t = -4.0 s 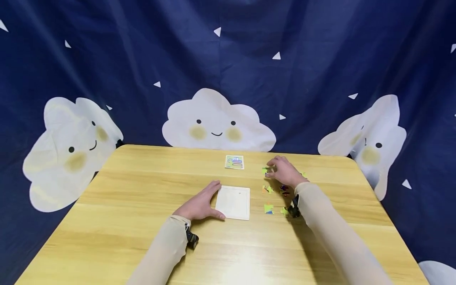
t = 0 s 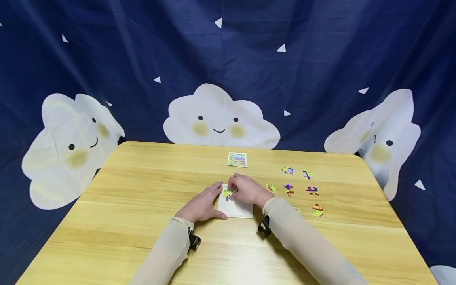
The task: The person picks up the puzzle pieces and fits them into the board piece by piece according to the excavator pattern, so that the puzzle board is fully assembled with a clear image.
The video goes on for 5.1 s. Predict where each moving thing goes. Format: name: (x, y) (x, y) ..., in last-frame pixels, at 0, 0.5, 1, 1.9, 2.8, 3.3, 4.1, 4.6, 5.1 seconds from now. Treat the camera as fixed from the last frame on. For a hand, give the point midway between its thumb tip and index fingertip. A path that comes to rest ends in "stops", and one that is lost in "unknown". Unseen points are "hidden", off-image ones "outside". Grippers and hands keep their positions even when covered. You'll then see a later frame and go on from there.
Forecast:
green edge puzzle piece with excavator arm and window: (288, 170) (288, 170) (288, 170) (287, 170) (289, 170) (288, 172) (266, 179) (254, 185) (242, 192)
right hand: (228, 196) (227, 193) (227, 192) (288, 169) (290, 170) (291, 168) (269, 177) (257, 182) (244, 189)

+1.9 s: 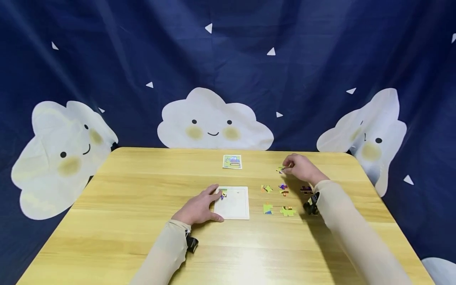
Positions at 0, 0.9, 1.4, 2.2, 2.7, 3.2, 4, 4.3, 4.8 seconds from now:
green edge puzzle piece with excavator arm and window: (281, 170) (283, 171) (282, 172) (261, 180) (249, 186) (238, 193) (230, 193) stops
right hand: (283, 170) (284, 171) (285, 168) (264, 178) (252, 183) (239, 191) (232, 191) stops

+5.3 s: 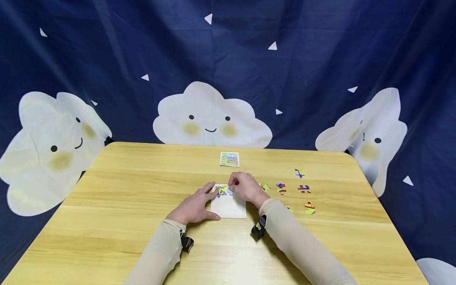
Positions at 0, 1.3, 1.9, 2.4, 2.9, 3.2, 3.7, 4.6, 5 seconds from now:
right hand: (229, 188) (227, 190) (227, 189) (227, 190) (229, 189) (229, 189) (250, 179) (299, 173) (303, 171)

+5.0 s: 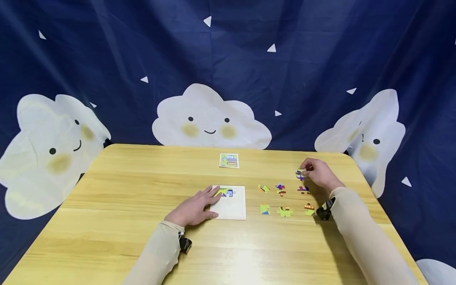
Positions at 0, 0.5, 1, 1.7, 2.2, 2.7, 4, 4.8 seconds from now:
green corner puzzle piece with blue cab: (301, 174) (291, 177) (275, 181) (246, 193) (238, 193) stops
right hand: (302, 172) (293, 173) (276, 178) (246, 189) (239, 191) (238, 192) (238, 192) (249, 187)

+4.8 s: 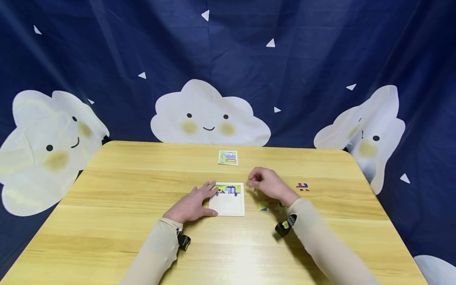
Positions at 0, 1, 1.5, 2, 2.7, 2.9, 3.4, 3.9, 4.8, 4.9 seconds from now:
green and orange edge puzzle piece: hidden (262, 184) (259, 184) (233, 197) (219, 199) stops
right hand: (247, 183) (263, 187) (262, 181) (236, 194) (221, 196) (220, 196) (219, 197) (220, 196) (218, 201) (218, 200)

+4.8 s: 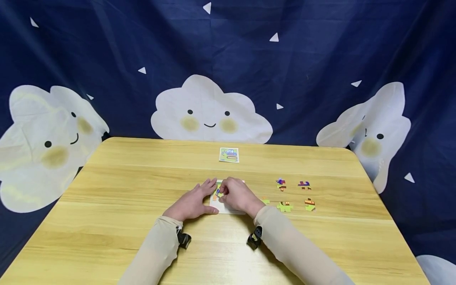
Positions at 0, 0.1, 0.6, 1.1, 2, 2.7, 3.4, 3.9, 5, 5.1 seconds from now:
blue, red and green center puzzle piece: (281, 184) (281, 184) (281, 184) (281, 184) (281, 184) (281, 184) (281, 184) (281, 184) (265, 183) (260, 186)
right hand: (219, 198) (219, 198) (222, 195) (220, 204) (223, 200) (224, 200) (275, 179) (280, 184) (264, 180) (260, 182)

